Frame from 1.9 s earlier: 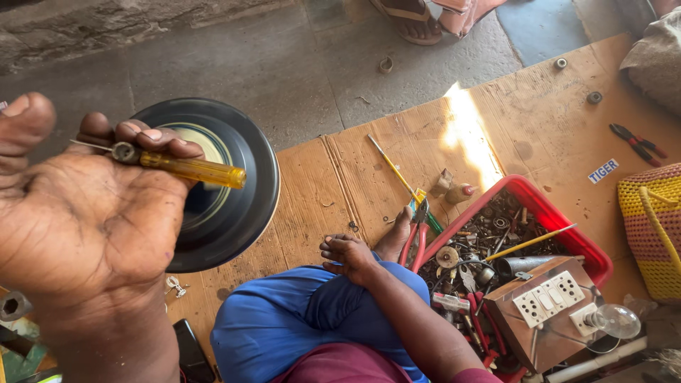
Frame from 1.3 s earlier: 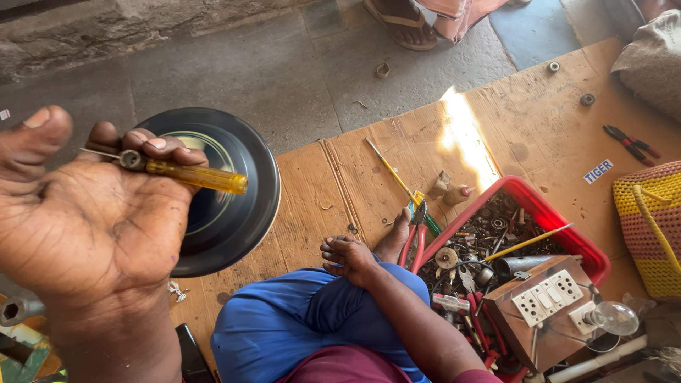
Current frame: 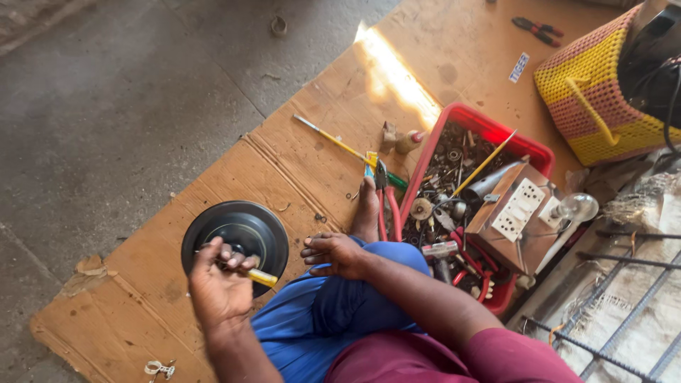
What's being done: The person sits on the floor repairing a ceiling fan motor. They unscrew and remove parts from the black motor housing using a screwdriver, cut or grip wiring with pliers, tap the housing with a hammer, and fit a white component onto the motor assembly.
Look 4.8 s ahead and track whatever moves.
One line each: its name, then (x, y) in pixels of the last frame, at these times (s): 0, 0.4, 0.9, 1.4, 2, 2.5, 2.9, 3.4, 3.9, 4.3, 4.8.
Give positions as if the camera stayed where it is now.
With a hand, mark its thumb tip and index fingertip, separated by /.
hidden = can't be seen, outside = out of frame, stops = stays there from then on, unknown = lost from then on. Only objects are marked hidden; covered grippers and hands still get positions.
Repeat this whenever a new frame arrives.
black ceiling fan motor: (235, 247) (242, 252) (234, 255) (239, 254) (240, 253) (243, 253) (264, 242) (281, 255) (258, 255) (262, 254) (266, 253)
small yellow-handled screwdriver: (249, 272) (263, 276) (268, 276) (277, 277) (280, 278) (282, 276) (277, 263) (265, 273) (247, 296) (234, 313) (217, 334)
left hand: (212, 241)/(213, 252) (240, 246)/(237, 259) (257, 245)/(243, 258) (269, 243)/(252, 257) (273, 244)/(256, 256) (276, 246)/(257, 256) (258, 239)/(244, 247) (247, 247)/(242, 252) (204, 311)/(195, 304) (195, 274)/(191, 273) (218, 232)/(218, 233)
right hand: (300, 238)/(298, 241) (334, 241)/(326, 241) (462, 273)/(464, 289) (465, 266)/(468, 284) (442, 277)/(437, 284) (308, 230)/(290, 257) (304, 243)/(297, 262) (300, 260)/(307, 265) (258, 257)/(275, 263) (266, 257)/(279, 260) (273, 251)/(286, 256)

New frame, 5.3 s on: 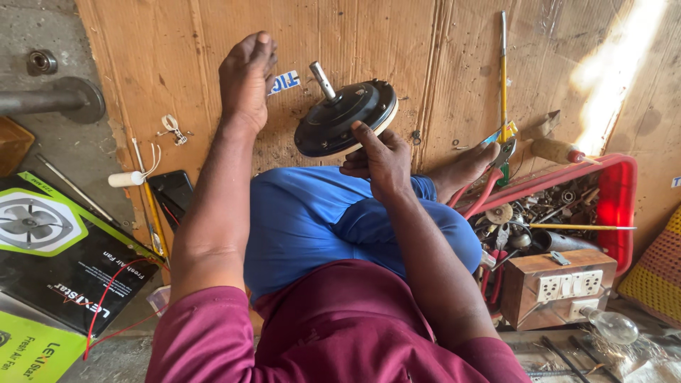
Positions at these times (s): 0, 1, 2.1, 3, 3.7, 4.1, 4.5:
black ceiling fan motor: (347, 118) (357, 146) (358, 148) (352, 141) stops
left hand: (274, 17)/(278, 17) (377, 104)/(374, 99) (378, 100)/(376, 96) (388, 107)/(386, 100) (378, 112)/(373, 106) (371, 79)/(358, 87) (461, 156)/(484, 128)
right hand: (359, 125)/(357, 138) (365, 146)/(359, 159) (367, 166)/(358, 169) (368, 134)/(361, 149) (404, 145)/(399, 144) (433, 136)/(432, 133) (455, 139)/(463, 113)

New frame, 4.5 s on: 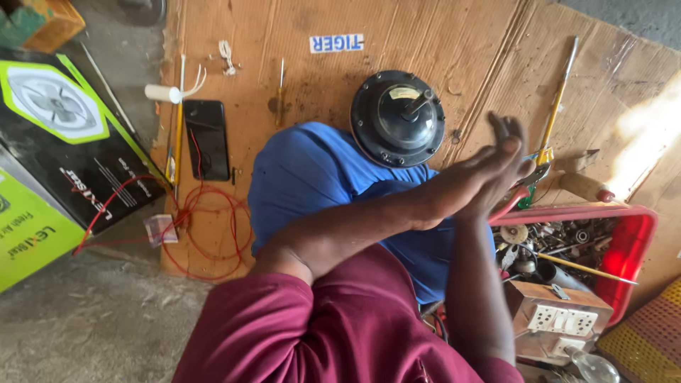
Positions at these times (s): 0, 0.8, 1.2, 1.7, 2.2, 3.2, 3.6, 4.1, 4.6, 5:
white plastic ring clamp connector: (227, 57) (225, 55) (222, 61) (218, 62) (217, 62) (358, 80) (406, 127) (418, 144) stops
left hand: (510, 154)/(539, 134) (240, 55)/(237, 56) (234, 56)/(238, 59) (233, 67)/(230, 60) (234, 58)/(228, 48) (369, 113)/(371, 107) (421, 146)/(426, 142) (406, 133)/(415, 126) (407, 138)/(414, 128) (411, 153)/(403, 124)
right hand: (494, 149)/(507, 126) (498, 171)/(496, 162) (481, 165)/(477, 160) (462, 155)/(458, 154) (459, 174)/(463, 163) (422, 154)/(422, 144) (423, 158)/(427, 147) (450, 160)/(449, 150) (442, 160)/(441, 151) (434, 165)/(436, 158)

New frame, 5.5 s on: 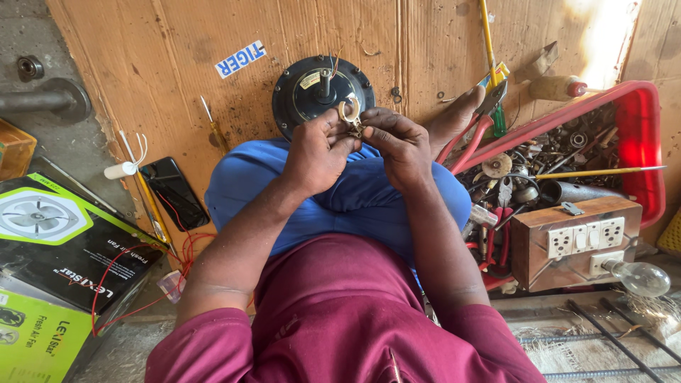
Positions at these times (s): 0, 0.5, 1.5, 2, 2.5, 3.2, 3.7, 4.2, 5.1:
white plastic ring clamp connector: (350, 116) (352, 132) (340, 98) (343, 98) (345, 96) (344, 88) (345, 83) (346, 84) (330, 82)
left hand: (355, 138)/(358, 109) (348, 153)/(360, 127) (279, 57)/(211, 26) (341, 77)/(341, 62) (343, 77)/(339, 62) (346, 74)/(338, 62) (346, 73)/(338, 61) (348, 75)/(340, 63) (335, 71)/(325, 58)
right hand: (371, 133)/(370, 123) (360, 148)/(363, 111) (331, 99)/(337, 82) (330, 97)/(338, 81) (330, 98)/(339, 80) (337, 91)/(354, 61) (338, 89)/(342, 88) (342, 84)/(342, 86) (322, 80)/(330, 71)

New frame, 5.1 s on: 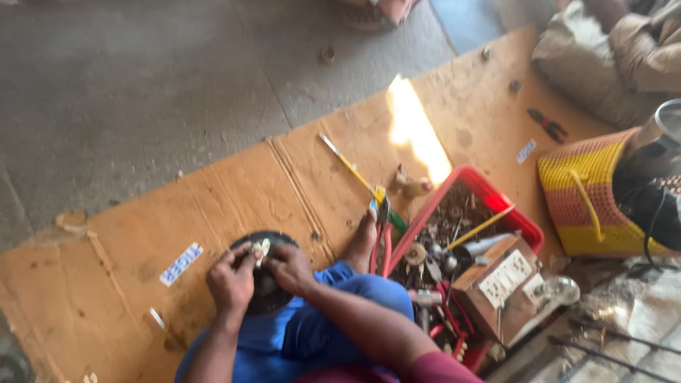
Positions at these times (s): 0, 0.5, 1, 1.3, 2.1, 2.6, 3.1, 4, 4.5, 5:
left hand: (261, 243)/(251, 237) (215, 264)/(175, 251) (204, 291)/(183, 275) (206, 287)/(183, 273) (209, 293)/(188, 269) (213, 290)/(195, 270) (205, 297)/(178, 273) (210, 273)/(199, 269) (262, 275)/(231, 254) (271, 284)/(242, 252)

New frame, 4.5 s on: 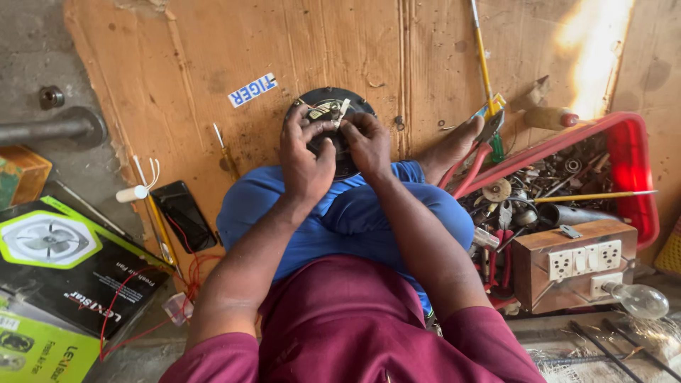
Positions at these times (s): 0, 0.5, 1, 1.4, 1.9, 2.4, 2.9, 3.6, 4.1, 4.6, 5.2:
white plastic ring clamp connector: (339, 114) (334, 113) (331, 111) (330, 111) (326, 109) (326, 109) (331, 109) (339, 110) (333, 112) (328, 107) (330, 114)
left hand: (328, 136)/(306, 99) (332, 149)/(316, 102) (333, 151)/(314, 100) (272, 122)/(179, 84) unknown
right hand: (337, 109)/(335, 106) (332, 111)/(332, 106) (330, 106)/(333, 102) (330, 106)/(333, 105) (329, 106)/(333, 105) (329, 105)/(330, 106) (345, 102)/(357, 89) (324, 141)/(334, 117) (314, 135)/(325, 107) (311, 131)/(322, 109) (417, 91)/(414, 103)

